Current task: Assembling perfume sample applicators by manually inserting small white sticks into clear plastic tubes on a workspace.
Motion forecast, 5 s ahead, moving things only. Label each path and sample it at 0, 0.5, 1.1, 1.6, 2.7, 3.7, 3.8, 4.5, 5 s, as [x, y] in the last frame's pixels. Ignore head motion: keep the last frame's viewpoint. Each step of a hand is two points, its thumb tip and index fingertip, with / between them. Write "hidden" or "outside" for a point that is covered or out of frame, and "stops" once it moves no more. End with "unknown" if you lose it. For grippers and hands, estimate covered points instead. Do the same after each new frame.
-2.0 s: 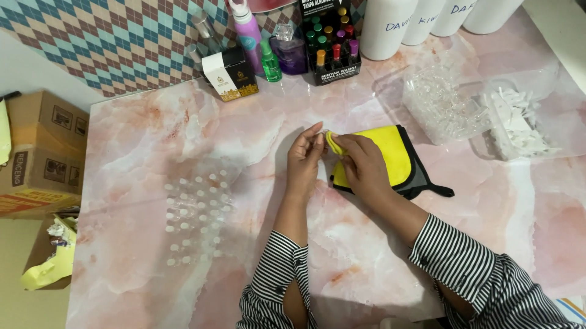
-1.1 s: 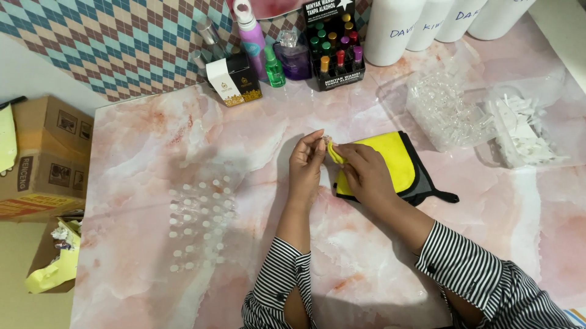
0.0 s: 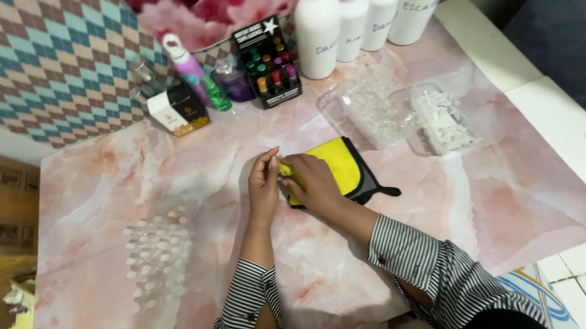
small clear sample tube: [277, 162] [282, 159] hidden hidden [280, 168] [274, 171] [272, 171] [250, 196] [209, 248]
white applicator cap: hidden hidden hidden hidden [286, 160] [275, 166] [275, 166] [251, 191] [206, 244]
left hand: [274, 160]/[277, 147] [277, 161]/[277, 149] [441, 141]/[441, 138] [451, 137]/[455, 128] [285, 170]/[278, 164] [278, 170]/[272, 165] [279, 173]/[272, 163] [265, 216]/[243, 198] [243, 277]/[196, 266]
right hand: [283, 180]/[281, 162] [298, 177]/[300, 153] [440, 132]/[429, 118] [451, 125]/[441, 119] [282, 147]/[291, 147] [272, 162]/[276, 165] [272, 166]/[274, 160] [254, 198]/[252, 185] [215, 253]/[208, 236]

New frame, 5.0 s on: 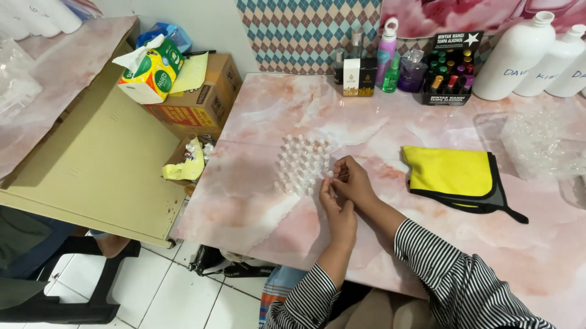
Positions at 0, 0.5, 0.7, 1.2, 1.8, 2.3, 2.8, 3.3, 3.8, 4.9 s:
yellow cloth with black trim: [453, 177] [453, 177] [453, 177] [446, 175] [455, 218] [468, 206] stops
small clear sample tube: hidden hidden hidden hidden hidden hidden hidden hidden [496, 165] [436, 145]
left hand: [351, 205]/[323, 178] [348, 202]/[320, 179] [351, 203]/[320, 179] [417, 197]/[406, 172] [453, 206]/[445, 186] [471, 193]/[462, 177] [531, 182]/[545, 146] [530, 171]/[561, 143] [501, 163]/[506, 161] [433, 140]/[437, 136]
right hand: [332, 182]/[336, 167] [328, 182]/[334, 167] [333, 180]/[338, 164] [431, 153]/[438, 141] [451, 190]/[456, 186] [465, 185]/[470, 174] [525, 162]/[535, 152] [523, 160]/[533, 155] [490, 179]/[502, 162] [446, 170]/[444, 157]

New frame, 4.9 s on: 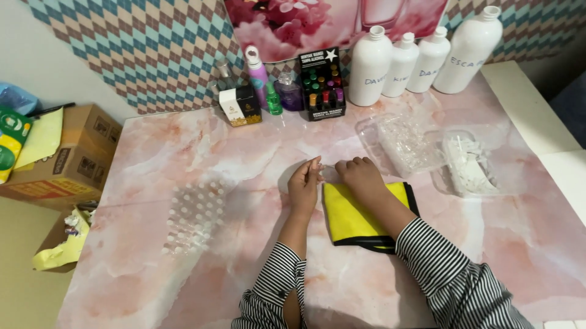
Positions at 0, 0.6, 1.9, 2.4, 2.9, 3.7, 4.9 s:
thin white swab stick: hidden [348, 155] [334, 162] [336, 162] [337, 163] [337, 162] [343, 160]
left hand: [314, 163]/[319, 158] [331, 169]/[324, 163] [332, 173]/[321, 162] [333, 169]/[325, 160] [323, 161]/[327, 159] [332, 171]/[325, 160] [333, 171]/[327, 160]
right hand: [345, 180]/[341, 168] [344, 162]/[356, 138] [340, 159]/[349, 154] [344, 157]/[352, 154] [343, 158]/[350, 155] [344, 157]/[352, 156] [353, 150]/[362, 151]

